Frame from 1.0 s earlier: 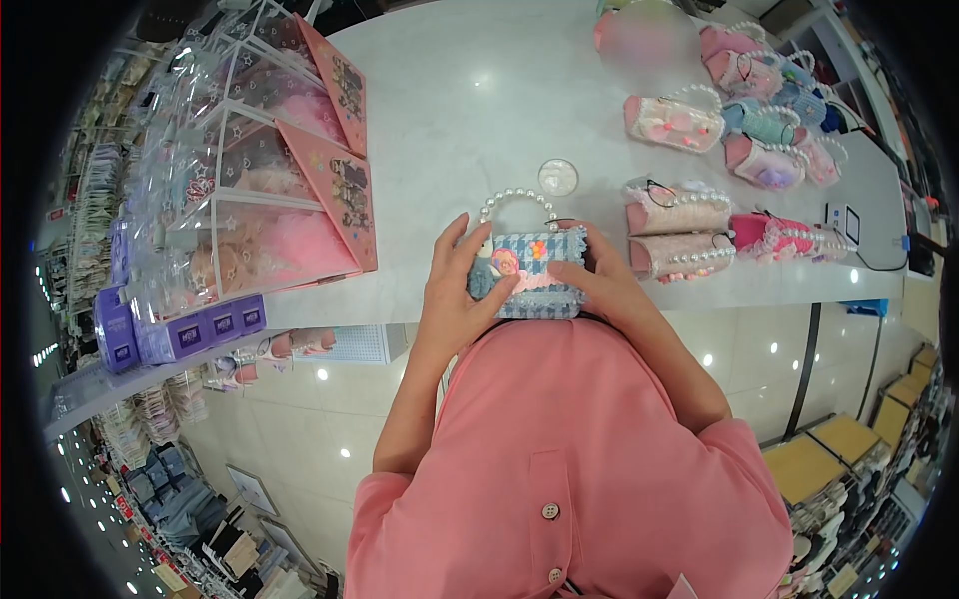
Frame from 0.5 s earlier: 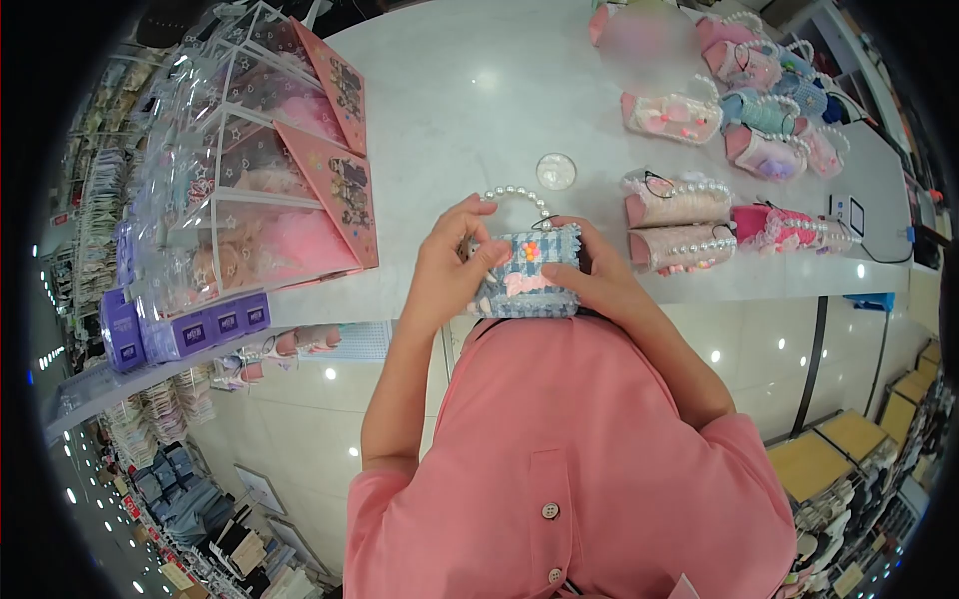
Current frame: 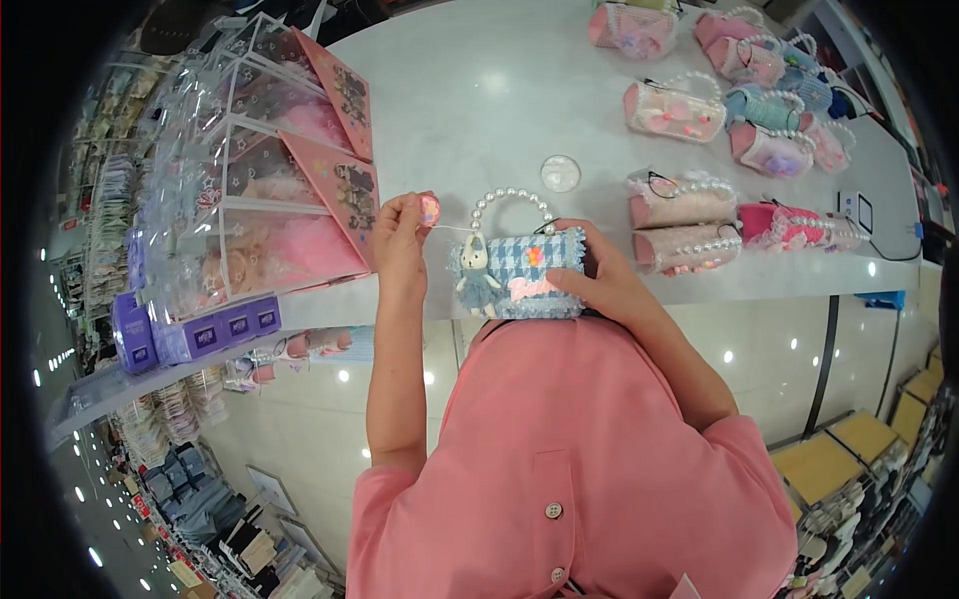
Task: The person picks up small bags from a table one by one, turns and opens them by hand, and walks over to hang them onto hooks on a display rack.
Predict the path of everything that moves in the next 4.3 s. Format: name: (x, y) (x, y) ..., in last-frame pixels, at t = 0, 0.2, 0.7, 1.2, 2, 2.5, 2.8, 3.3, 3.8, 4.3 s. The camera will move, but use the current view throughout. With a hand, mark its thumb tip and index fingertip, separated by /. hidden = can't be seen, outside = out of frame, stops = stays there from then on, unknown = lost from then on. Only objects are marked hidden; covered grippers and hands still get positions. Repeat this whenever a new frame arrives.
blue houndstooth bag with pearl handle: (520, 274) (521, 271) (520, 269) (526, 267) (497, 248) (503, 252) (503, 247) (506, 247) (503, 238) (503, 238)
left hand: (411, 198)/(418, 197) (431, 225)/(425, 212) (499, 307)/(470, 231) (512, 314)/(479, 233) (421, 205)/(428, 200) (436, 220)/(444, 217) (437, 227)/(446, 220) (446, 221)/(451, 214) (444, 206)/(453, 208) (442, 204)/(454, 206)
right hand: (553, 277)/(550, 230) (555, 271)/(553, 226) (551, 256)/(551, 223) (544, 305)/(567, 203) (523, 278)/(565, 182) (534, 281)/(544, 251) (540, 274)/(549, 253) (541, 271)/(552, 248) (537, 262)/(548, 234) (537, 259)/(548, 229)

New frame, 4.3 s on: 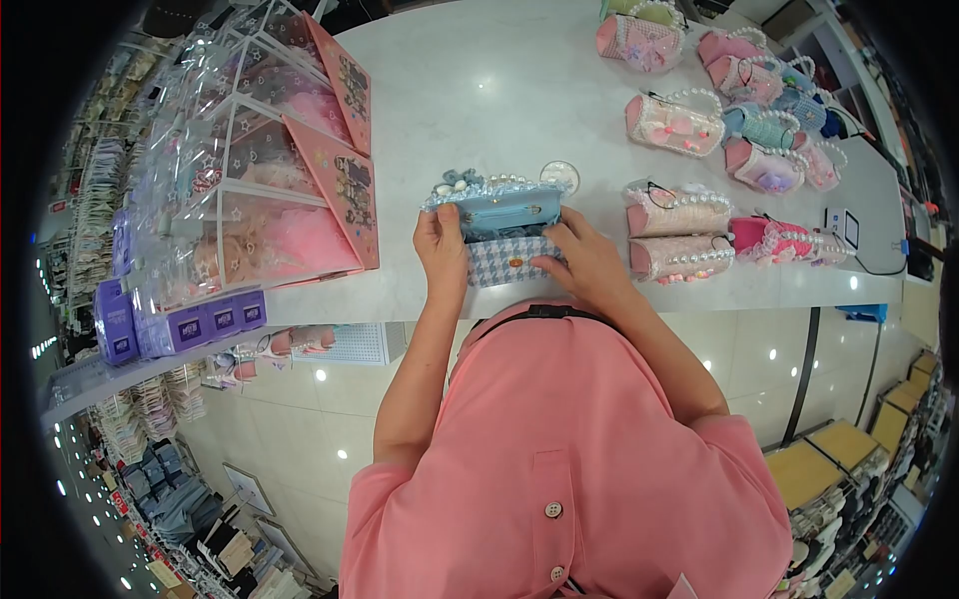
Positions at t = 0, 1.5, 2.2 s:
blue houndstooth bag with pearl handle: (505, 240) (527, 264) (525, 265)
left hand: (447, 202)/(457, 205) (468, 204)/(484, 217) (481, 243)/(480, 212)
right hand: (538, 262)/(550, 233) (562, 239)/(562, 211) (568, 244)/(559, 216)

